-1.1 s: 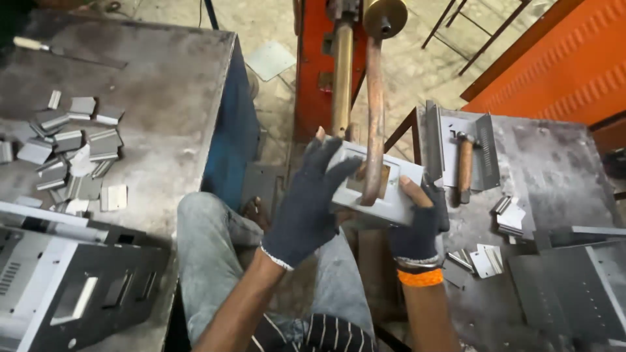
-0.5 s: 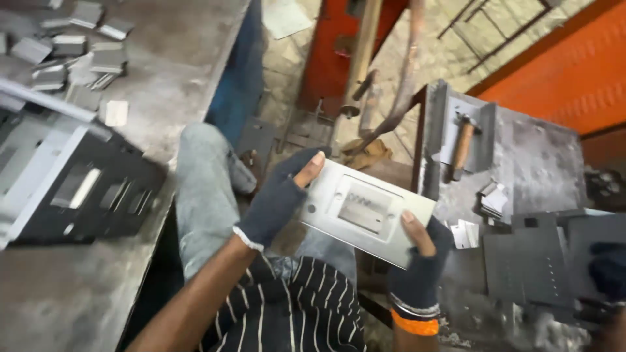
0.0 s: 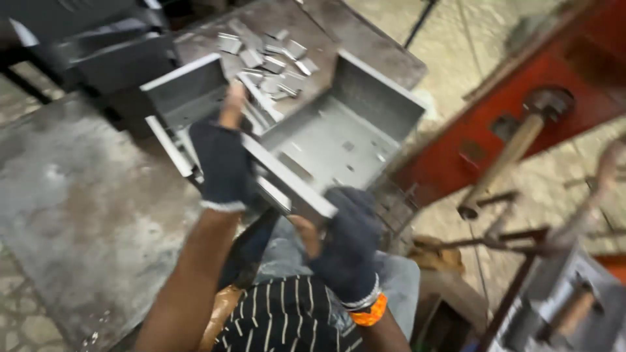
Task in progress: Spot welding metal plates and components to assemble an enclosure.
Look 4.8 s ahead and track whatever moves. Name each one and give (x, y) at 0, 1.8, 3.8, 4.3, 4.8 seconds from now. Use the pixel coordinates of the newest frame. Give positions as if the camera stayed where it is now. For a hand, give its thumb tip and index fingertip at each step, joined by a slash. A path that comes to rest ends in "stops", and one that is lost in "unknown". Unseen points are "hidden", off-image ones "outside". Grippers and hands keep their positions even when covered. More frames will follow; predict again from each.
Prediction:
gray sheet-metal enclosure with rectangular cutout: (328, 142) (268, 163) stops
left hand: (238, 95)/(247, 127) (214, 272)/(214, 278) unknown
right hand: (301, 217)/(315, 204) (432, 262)/(430, 256) unknown

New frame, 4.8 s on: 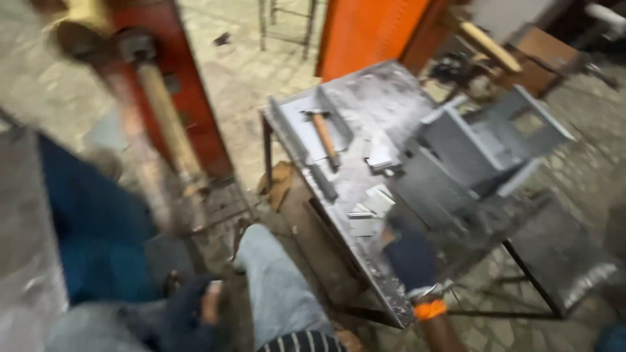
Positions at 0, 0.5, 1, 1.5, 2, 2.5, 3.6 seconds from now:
gray sheet-metal enclosure with rectangular cutout: (494, 142) (478, 125) (394, 256) (251, 216) (283, 191) (226, 221) (208, 215)
small bent metal bracket: (360, 213) (360, 213) (360, 213) (360, 213) (360, 213) (350, 210) (392, 192)
left hand: (253, 317)/(252, 309) (367, 258)/(367, 253) (282, 242)/(328, 239) (130, 247)/(164, 238) (160, 182)/(168, 187) (160, 192)/(164, 197) (220, 181)/(225, 188)
right hand: (383, 236)/(392, 228) (466, 162)/(477, 149) (483, 228)/(455, 217) (285, 245)/(275, 224) (266, 216)/(256, 207) (341, 221)/(350, 203) (404, 187)/(395, 191)

